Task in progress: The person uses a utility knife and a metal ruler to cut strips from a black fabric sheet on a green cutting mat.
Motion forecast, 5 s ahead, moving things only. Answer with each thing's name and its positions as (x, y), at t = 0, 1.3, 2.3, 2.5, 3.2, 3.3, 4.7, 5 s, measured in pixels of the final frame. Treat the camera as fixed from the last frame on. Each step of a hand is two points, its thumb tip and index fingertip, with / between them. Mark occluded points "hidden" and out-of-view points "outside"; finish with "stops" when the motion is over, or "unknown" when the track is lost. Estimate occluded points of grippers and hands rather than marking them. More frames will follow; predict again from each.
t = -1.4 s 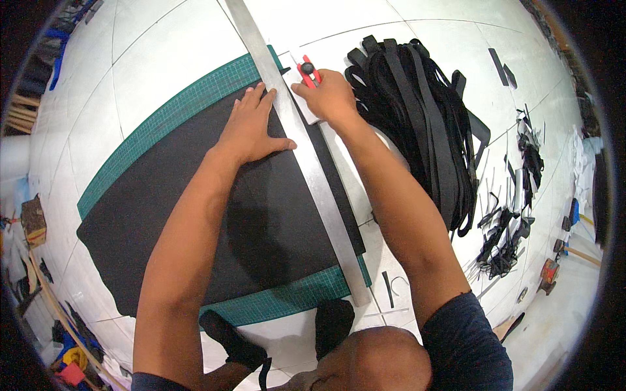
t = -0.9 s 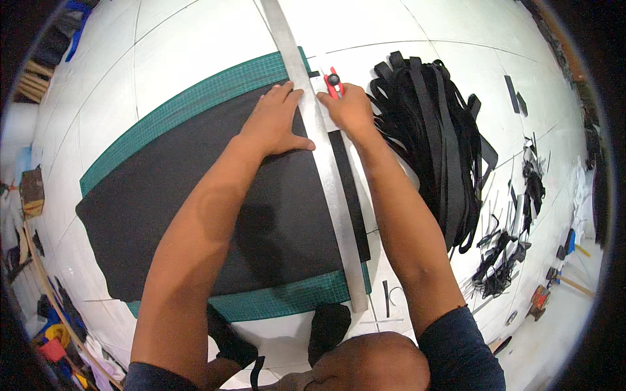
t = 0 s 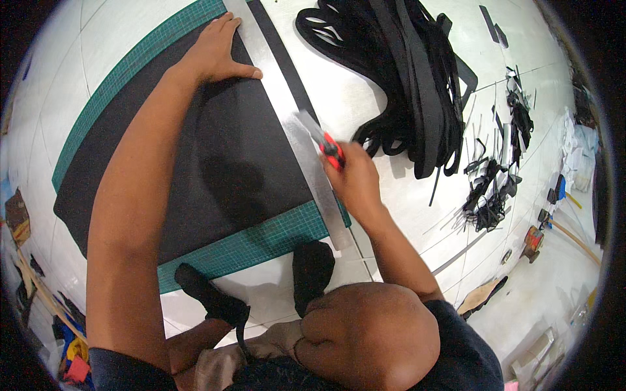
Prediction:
red utility knife: (330, 149) (333, 100) (269, 46) (314, 144) (283, 35) (270, 22) (344, 219) (336, 234)
long metal ruler: (279, 98) (279, 98) (279, 98) (279, 98) (279, 98) (279, 98) (279, 98) (268, 70)
small white template card: (303, 137) (369, 215) stops
left hand: (255, 72)/(236, 16) (266, 100)/(242, 27) (266, 110)/(246, 35) (268, 107)/(246, 36) (271, 104)/(247, 32) (270, 105)/(246, 32) (271, 105)/(248, 32) (257, 20)/(235, 2)
right hand: (325, 158)/(335, 149) (330, 125)/(336, 122) (275, 71)/(286, 60) (319, 173)/(330, 162) (286, 60)/(298, 60) (268, 45)/(284, 44) (332, 234)/(343, 223) (325, 244)/(338, 235)

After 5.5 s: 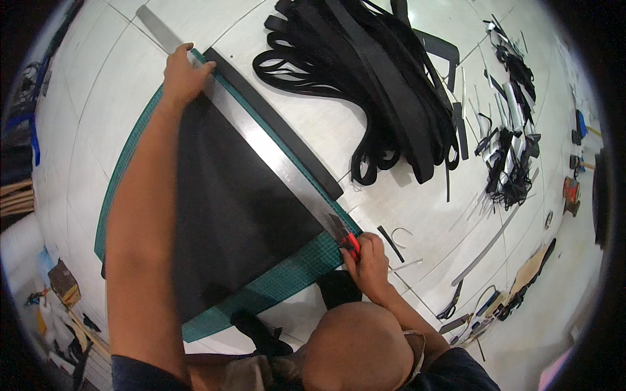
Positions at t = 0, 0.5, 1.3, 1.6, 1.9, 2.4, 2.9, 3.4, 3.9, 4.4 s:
red utility knife: (350, 242) (350, 242) (338, 242) (355, 238) (372, 227) (311, 110) (234, 56) (226, 62) (326, 113) (360, 211)
long metal ruler: (252, 135) (252, 135) (247, 142) (256, 147) (255, 147) (244, 125) (244, 125) (244, 125) (244, 125) (258, 152)
small white template card: (370, 227) (370, 227) (370, 227) (370, 227) (358, 228) (261, 124) (211, 95) (210, 94) (274, 158) (338, 224)
left hand: (210, 62)/(193, 51) (237, 108)/(207, 83) (231, 117)/(202, 85) (236, 131)/(207, 89) (235, 136)/(206, 86) (224, 111)/(200, 92) (223, 115)/(207, 95) (223, 117)/(206, 96) (217, 112)/(202, 91) (223, 115)/(199, 90)
right hand: (344, 253)/(358, 239) (344, 253)/(355, 240) (332, 252)/(343, 237) (342, 242)/(356, 232) (369, 234)/(377, 221) (294, 132)/(306, 124) (226, 82)/(244, 69) (219, 89)/(238, 72) (290, 150)/(313, 128) (344, 224)/(356, 218)

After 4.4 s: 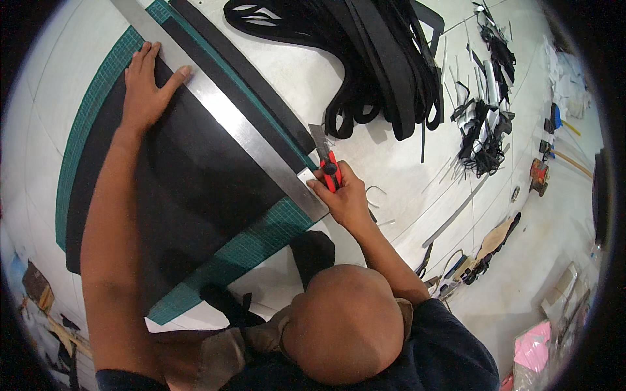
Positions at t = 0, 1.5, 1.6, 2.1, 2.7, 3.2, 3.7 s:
red utility knife: (330, 168) (177, 29) (175, 33) (172, 35) (317, 194) (226, 64) (171, 34)
long metal ruler: (217, 106) (187, 99) stops
small white template card: (310, 182) hidden hidden hidden (345, 187) hidden hidden
left hand: (179, 68)/(155, 42) (202, 101)/(160, 41) stops
right hand: (312, 183)/(325, 176) (188, 54)/(201, 40) (187, 55)/(199, 41) (182, 52)/(194, 42) (328, 217)/(332, 205) (242, 94)/(250, 82) (178, 51)/(191, 42)

